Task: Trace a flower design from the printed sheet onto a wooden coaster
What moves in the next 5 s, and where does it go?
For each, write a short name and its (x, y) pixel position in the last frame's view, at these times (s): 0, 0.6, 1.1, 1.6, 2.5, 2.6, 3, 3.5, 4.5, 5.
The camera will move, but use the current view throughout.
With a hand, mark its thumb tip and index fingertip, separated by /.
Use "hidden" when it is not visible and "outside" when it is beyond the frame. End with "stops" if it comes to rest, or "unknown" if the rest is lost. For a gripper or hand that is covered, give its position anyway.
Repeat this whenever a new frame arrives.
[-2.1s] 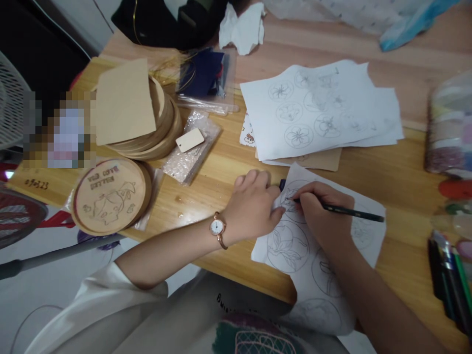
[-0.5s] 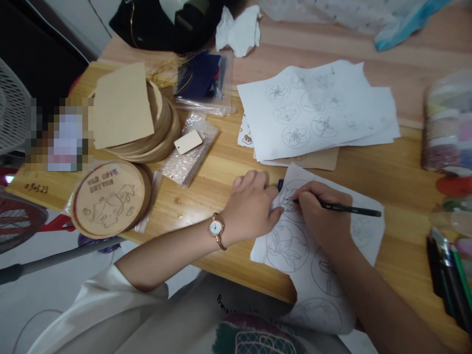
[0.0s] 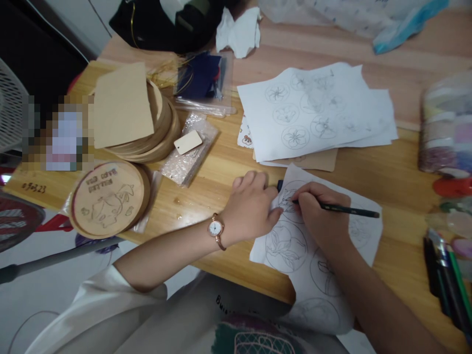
dark green pencil: (336, 208) (334, 209) (339, 207) (335, 208) (333, 207) (334, 207) (336, 208) (365, 196) (361, 203) (339, 208)
right hand: (304, 195)/(295, 202) (302, 196)/(296, 204) (304, 195)/(295, 200) (303, 195)/(294, 200) (300, 195)/(294, 202) (300, 195)/(293, 202) (302, 194)/(293, 199) (352, 157)/(316, 183) (319, 177)/(307, 191) (306, 194)/(297, 200)

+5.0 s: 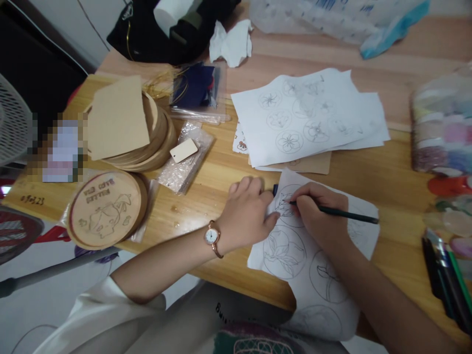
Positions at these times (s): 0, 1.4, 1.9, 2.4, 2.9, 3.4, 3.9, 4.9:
dark green pencil: (334, 211) (328, 209) (327, 208) (326, 207) (327, 207) stops
left hand: (278, 215)/(267, 208) (278, 215)/(267, 208) (278, 215)/(267, 207) (278, 215)/(268, 206) (277, 215)/(268, 207) (276, 215)/(278, 187) unknown
right hand: (301, 198)/(293, 204) (296, 198)/(288, 202) (297, 196)/(288, 202) (296, 196)/(288, 200) (297, 197)/(289, 202) (300, 192)/(291, 195) stops

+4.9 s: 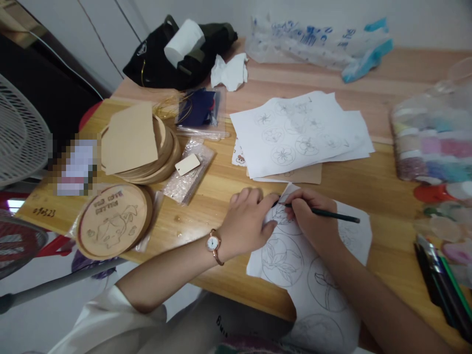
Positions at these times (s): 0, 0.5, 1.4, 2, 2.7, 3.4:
left hand: (274, 223)/(277, 200) (274, 223)/(276, 198) (275, 223)/(277, 199) (274, 222)/(278, 186) (275, 223)/(284, 195) (274, 222)/(285, 196)

